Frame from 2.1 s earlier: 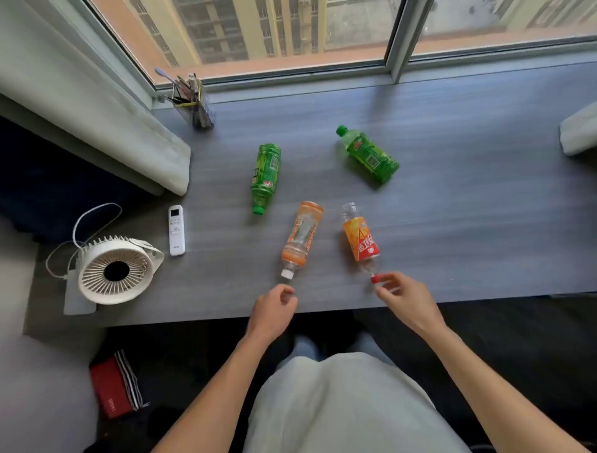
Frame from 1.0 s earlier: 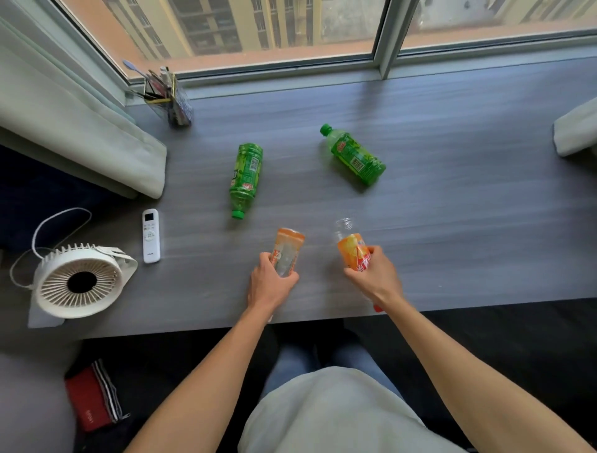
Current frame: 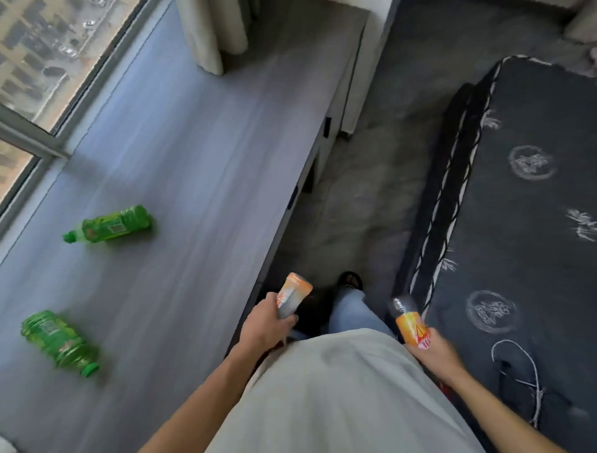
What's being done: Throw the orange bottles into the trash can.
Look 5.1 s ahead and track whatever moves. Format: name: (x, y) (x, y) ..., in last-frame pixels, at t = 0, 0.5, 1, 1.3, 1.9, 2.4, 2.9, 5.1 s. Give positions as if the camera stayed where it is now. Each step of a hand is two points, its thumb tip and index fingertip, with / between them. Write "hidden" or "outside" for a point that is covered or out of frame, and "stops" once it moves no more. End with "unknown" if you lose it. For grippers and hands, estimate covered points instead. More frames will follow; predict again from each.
orange bottle with white cap: (285, 308) (328, 240) (326, 178) (374, 113) (385, 73) (404, 25) outside outside
orange bottle with red cap: (415, 333) (468, 268) (473, 180) (484, 195) (520, 80) (521, 29) (553, 23) outside
left hand: (297, 318)/(283, 307) (343, 246)/(324, 243) (338, 184)/(323, 180) (386, 113)/(372, 111) (399, 71)/(382, 73) (417, 24)/(400, 27) outside outside
right hand: (402, 350)/(416, 341) (452, 272)/(465, 272) (458, 178)/(468, 182) (474, 189)/(478, 201) (510, 76)/(516, 84) (510, 28)/(517, 31) (541, 22)/(551, 21) outside

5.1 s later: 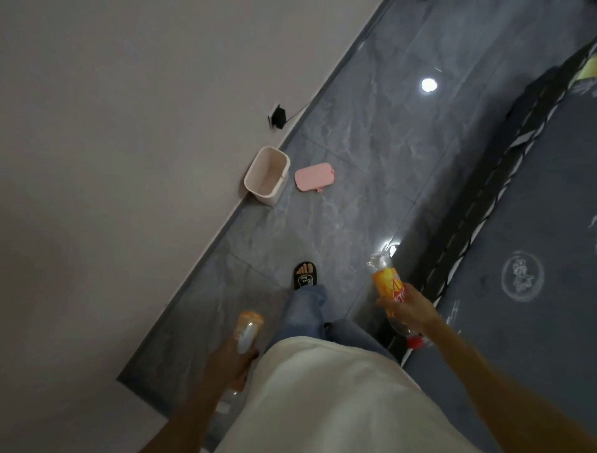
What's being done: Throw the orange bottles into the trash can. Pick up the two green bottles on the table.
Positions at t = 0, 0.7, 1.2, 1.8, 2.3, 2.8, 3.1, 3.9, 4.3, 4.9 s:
orange bottle with white cap: (242, 350) (287, 212) (290, 226) (263, 193) (259, 190) (259, 176) (264, 165) (273, 174) stops
orange bottle with red cap: (393, 292) (434, 203) (354, 154) (269, 167) (273, 184) hidden hidden hidden (264, 181) (264, 181)
left hand: (261, 351)/(251, 352) (300, 214)/(286, 218) (300, 221)/(287, 231) (268, 189)/(264, 194) (265, 188)/(260, 190) (267, 174)/(259, 179) (270, 166)/(261, 165) (269, 175)/(271, 175) (287, 204)/(289, 208) (297, 236)/(300, 239)
right hand: (379, 302)/(392, 293) (424, 216)/(436, 217) (347, 164)/(354, 156) (271, 172)/(267, 164) (273, 187)/(267, 184) (276, 179)/(273, 179) (285, 178)/(283, 178) (287, 180)/(277, 176) (316, 176)/(318, 182) (371, 164)/(371, 166)

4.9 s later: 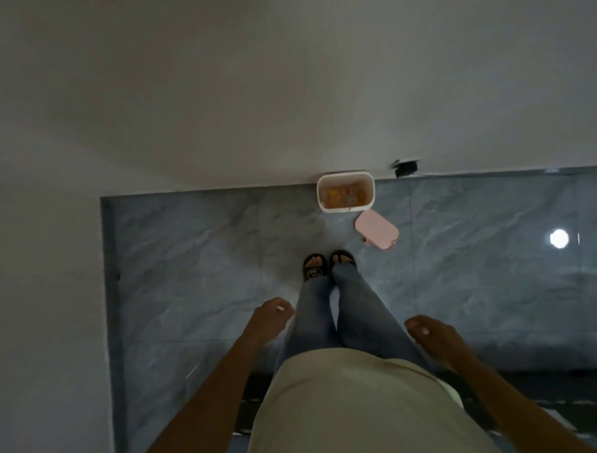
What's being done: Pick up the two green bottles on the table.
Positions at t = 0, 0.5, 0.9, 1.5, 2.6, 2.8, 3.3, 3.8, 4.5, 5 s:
left hand: (291, 310)/(291, 312) (290, 375)/(294, 375) (332, 451)/(340, 449) outside outside outside outside outside outside outside
right hand: (412, 333)/(411, 333) (405, 283)/(410, 290) (279, 309)/(286, 308) (230, 308)/(237, 305) outside outside outside outside outside outside

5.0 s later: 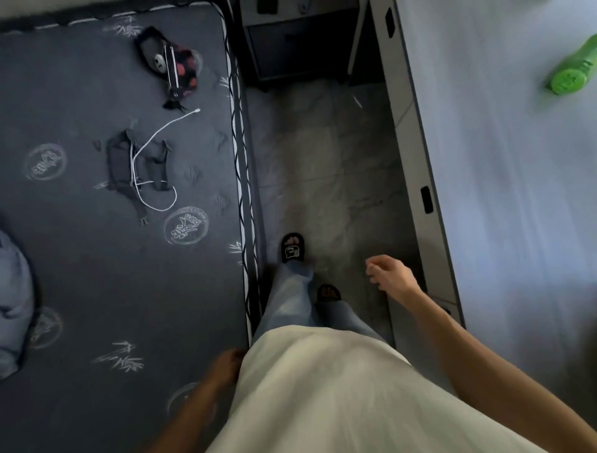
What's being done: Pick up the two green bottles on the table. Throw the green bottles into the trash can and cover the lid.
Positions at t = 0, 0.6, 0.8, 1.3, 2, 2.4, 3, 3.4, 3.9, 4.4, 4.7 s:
green bottle: hidden outside outside outside outside outside outside outside outside (429, 47) (403, 107)
green bottle: (576, 68) (576, 68) (576, 68) (576, 68) (576, 68) (576, 68) (585, 68) (515, 63) (441, 80) (302, 117) (259, 124)
left hand: (245, 362)/(251, 364) (270, 157)/(273, 161) (290, 119)/(293, 122) (269, 89)/(273, 92) outside outside outside outside outside (417, 37)/(436, 54) (391, 93)/(409, 114)
right hand: (370, 268)/(364, 266) (383, 249)/(379, 251) (390, 223)/(386, 226) (413, 85)/(407, 87) (437, 83)/(434, 85) (591, 20)/outside (570, 51)/outside (509, 41)/(522, 61) (438, 52)/(447, 77) (313, 94)/(300, 118) (273, 105)/(256, 121)

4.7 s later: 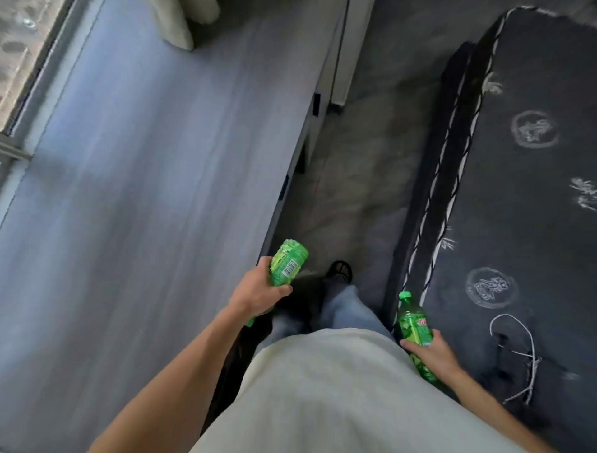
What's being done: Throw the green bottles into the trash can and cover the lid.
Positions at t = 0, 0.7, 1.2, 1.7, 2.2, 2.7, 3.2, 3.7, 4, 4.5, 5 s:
green bottle: (280, 274) (293, 226) (372, 84) (375, 61) (386, 4) outside outside outside outside outside outside
green bottle: (417, 335) (451, 196) (480, 179) (522, 64) outside outside outside outside outside outside outside
left hand: (291, 289)/(276, 265) (304, 232)/(291, 223) (384, 91)/(368, 81) (389, 66)/(370, 61) (399, 6)/(380, 6) outside outside outside outside outside outside
right hand: (401, 346)/(420, 339) (434, 201)/(448, 203) (466, 189)/(474, 196) (505, 72)/(510, 85) outside outside/(551, 3) outside outside outside outside outside

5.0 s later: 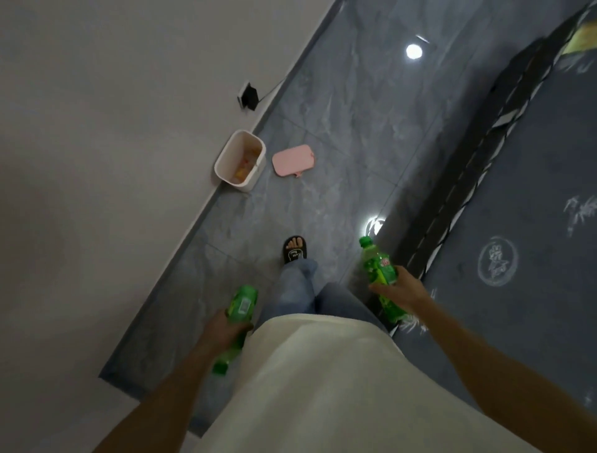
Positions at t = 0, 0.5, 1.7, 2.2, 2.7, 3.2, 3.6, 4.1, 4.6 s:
green bottle: (237, 320) (267, 203) (251, 189) (251, 185) (239, 158) (247, 167) stops
green bottle: (382, 278) (417, 227) (243, 154) (239, 166) (240, 161) stops
left hand: (256, 324)/(241, 315) (284, 200)/(263, 196) (256, 180)/(244, 182) (258, 181)/(244, 178) (248, 160)/(228, 153) (255, 165)/(241, 157) (265, 153)/(264, 149) (290, 177)/(291, 173) (287, 177)/(289, 170)
right hand: (370, 288)/(389, 275) (406, 239)/(423, 226) (250, 159)/(240, 146) (243, 173)/(234, 163) (262, 162)/(259, 161) (268, 163)/(258, 162) (278, 157)/(268, 151) (305, 173)/(301, 168) (305, 170)/(301, 166)

